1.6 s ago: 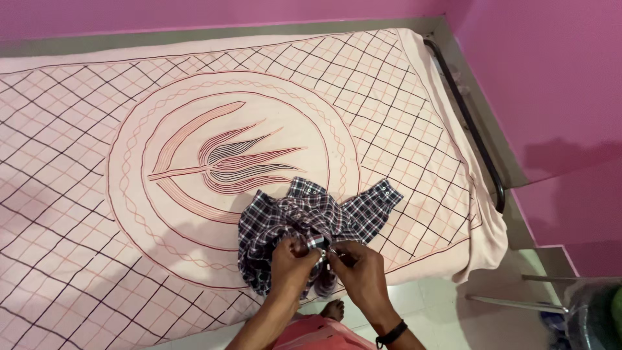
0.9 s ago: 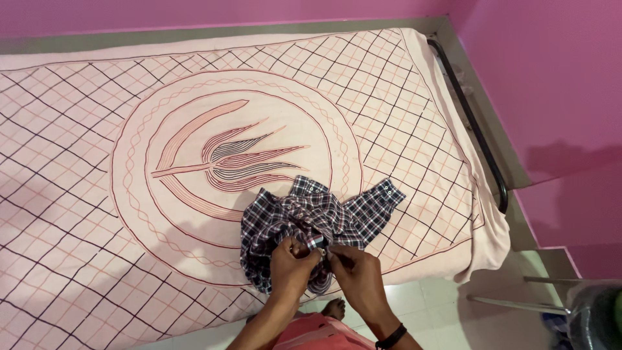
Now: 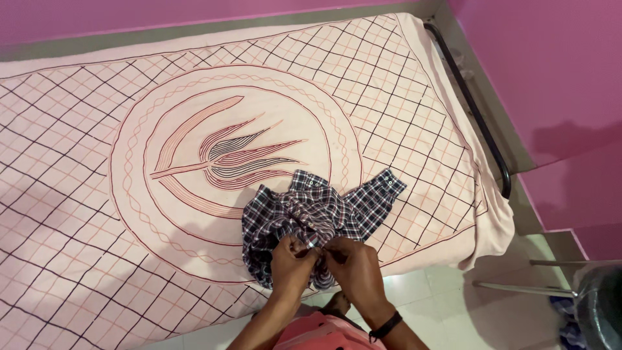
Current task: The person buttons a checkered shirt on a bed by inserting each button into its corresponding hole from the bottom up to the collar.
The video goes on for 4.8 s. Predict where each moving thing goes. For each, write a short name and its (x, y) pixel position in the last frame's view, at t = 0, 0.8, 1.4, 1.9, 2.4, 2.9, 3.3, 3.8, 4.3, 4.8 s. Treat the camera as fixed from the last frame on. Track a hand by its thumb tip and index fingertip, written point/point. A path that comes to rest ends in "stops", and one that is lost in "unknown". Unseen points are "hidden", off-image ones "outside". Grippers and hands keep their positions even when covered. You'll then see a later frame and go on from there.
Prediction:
dark checkered shirt: (307, 222) (308, 224) (307, 229) (314, 224) (332, 247) (326, 240) (325, 209) (362, 211) (398, 201) (426, 287)
left hand: (319, 250)/(301, 252) (308, 258)/(297, 262) (309, 261)/(298, 265) (314, 266)/(301, 262) (341, 311)/(337, 295) (285, 215)/(275, 204) (294, 233)/(295, 211) (311, 216)/(311, 182) (412, 223)/(405, 203) (459, 222)/(455, 212)
right hand: (327, 253)/(326, 245) (322, 264)/(323, 258) (323, 266)/(324, 256) (331, 261)/(326, 257) (318, 286)/(323, 268) (310, 205)/(320, 179) (363, 244)/(359, 228) (440, 212)/(435, 190) (486, 207)/(499, 200) (475, 272)/(518, 240)

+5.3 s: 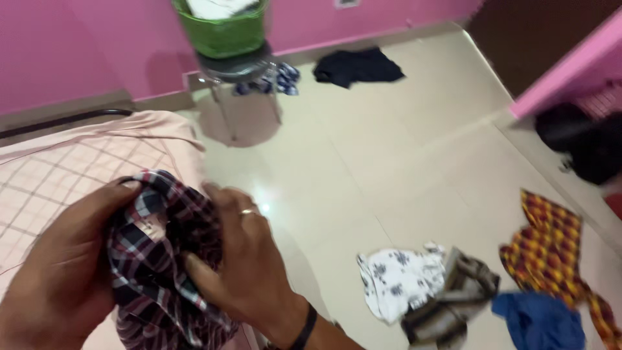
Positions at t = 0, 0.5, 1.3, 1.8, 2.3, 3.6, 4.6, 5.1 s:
dark checkered shirt: (163, 262) (277, 258) (338, 227) (195, 205) (21, 223) outside outside outside
left hand: (132, 187)/(154, 192) (240, 236)/(229, 226) (289, 219)/(278, 190) (107, 34)/(144, 67) outside outside outside outside
right hand: (193, 257)/(207, 191) (303, 182)/(289, 176) (376, 111)/(370, 119) (277, 186)/(262, 163) (181, 78)/(178, 71) outside outside outside

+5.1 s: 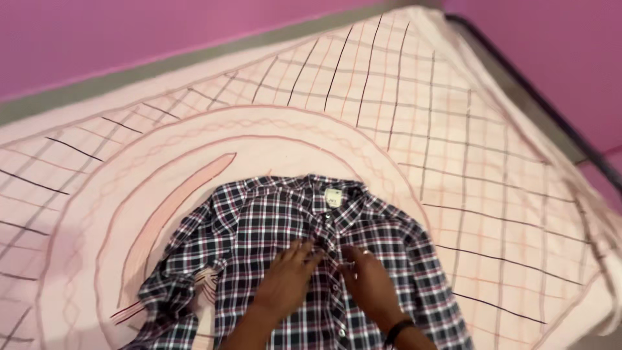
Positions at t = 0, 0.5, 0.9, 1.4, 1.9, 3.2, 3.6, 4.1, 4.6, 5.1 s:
dark checkered shirt: (316, 277) (312, 303) (307, 312) (311, 323) (308, 320) (309, 340) stops
left hand: (299, 273)/(316, 251) (312, 266)/(317, 253) (325, 283)/(320, 288) (318, 290)/(317, 289) (314, 286)/(315, 285) (320, 332)/(320, 330) outside outside outside outside
right hand: (343, 263)/(345, 245) (325, 274)/(330, 266) (328, 288)/(326, 285) (325, 285)/(327, 287) (334, 293)/(327, 281) (328, 333)/(327, 329) outside outside outside outside

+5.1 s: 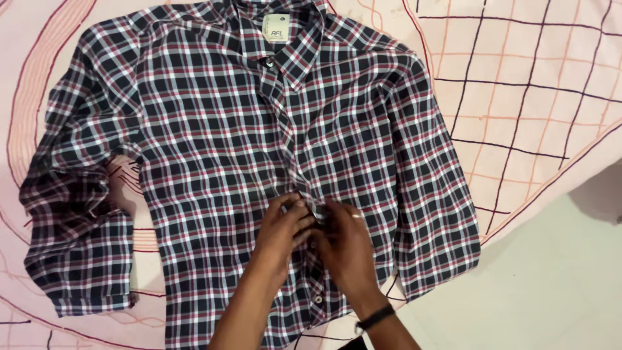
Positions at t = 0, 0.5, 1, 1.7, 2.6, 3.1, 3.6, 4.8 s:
dark checkered shirt: (272, 177) (275, 181) (283, 191) (281, 193) (285, 206) (280, 203) (282, 211) (276, 209)
left hand: (301, 207)/(303, 200) (313, 250)/(310, 246) (318, 260)/(320, 268) (305, 262)/(301, 257) (300, 292)/(303, 286) (321, 309)/(319, 306) (320, 321)/(322, 318) (209, 314)/(209, 313)
right hand: (322, 226)/(327, 204) (331, 252)/(327, 245) (326, 262)/(323, 260) (317, 266)/(317, 263) (360, 290)/(360, 281) (330, 315)/(328, 310) (328, 332)/(327, 321) (400, 293)/(405, 284)

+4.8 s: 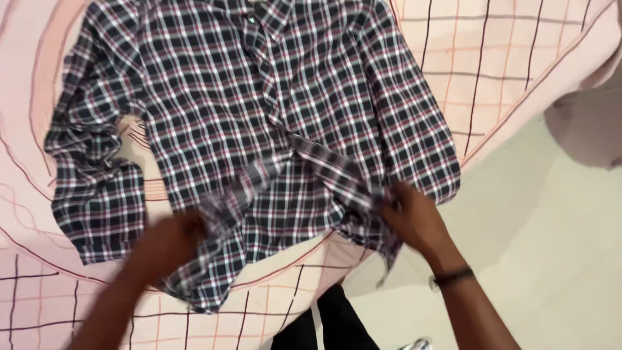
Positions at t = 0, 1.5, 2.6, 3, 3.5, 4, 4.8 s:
dark checkered shirt: (262, 136) (259, 129) (259, 127) (264, 111) (255, 96) (257, 119) (250, 94)
left hand: (205, 234)/(205, 236) (312, 226)/(292, 207) (274, 256)/(269, 250) (266, 261)/(262, 256) (294, 244)/(306, 234) (297, 266)/(276, 259) (231, 68)/(232, 61)
right hand: (381, 205)/(387, 199) (367, 237)/(374, 221) (373, 200)/(369, 190) (396, 217)/(393, 207) (401, 244)/(401, 252) (396, 280)/(407, 261) (255, 56)/(263, 52)

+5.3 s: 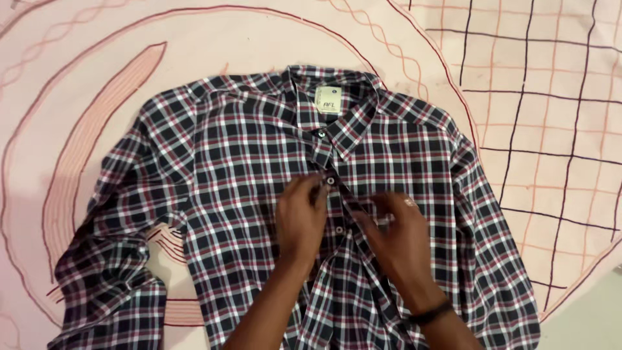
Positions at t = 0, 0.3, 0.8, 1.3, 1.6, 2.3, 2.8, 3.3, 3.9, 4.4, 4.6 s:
left hand: (326, 192)/(320, 183) (326, 184)/(324, 178) (333, 191)/(333, 191) (336, 189)/(337, 189) (336, 187)/(336, 186) (335, 184)/(336, 183) (329, 236)/(330, 229) (333, 228)/(330, 223) (340, 230)/(340, 230) stops
right hand: (359, 216)/(372, 202) (338, 183)/(338, 178) (346, 193)/(343, 199) (345, 193)/(348, 189) (346, 194)/(345, 189) (349, 183)/(344, 185) (352, 230)/(357, 228) (370, 221)/(364, 229) (354, 237)/(354, 239) (350, 235)/(353, 228) (351, 236)/(354, 228)

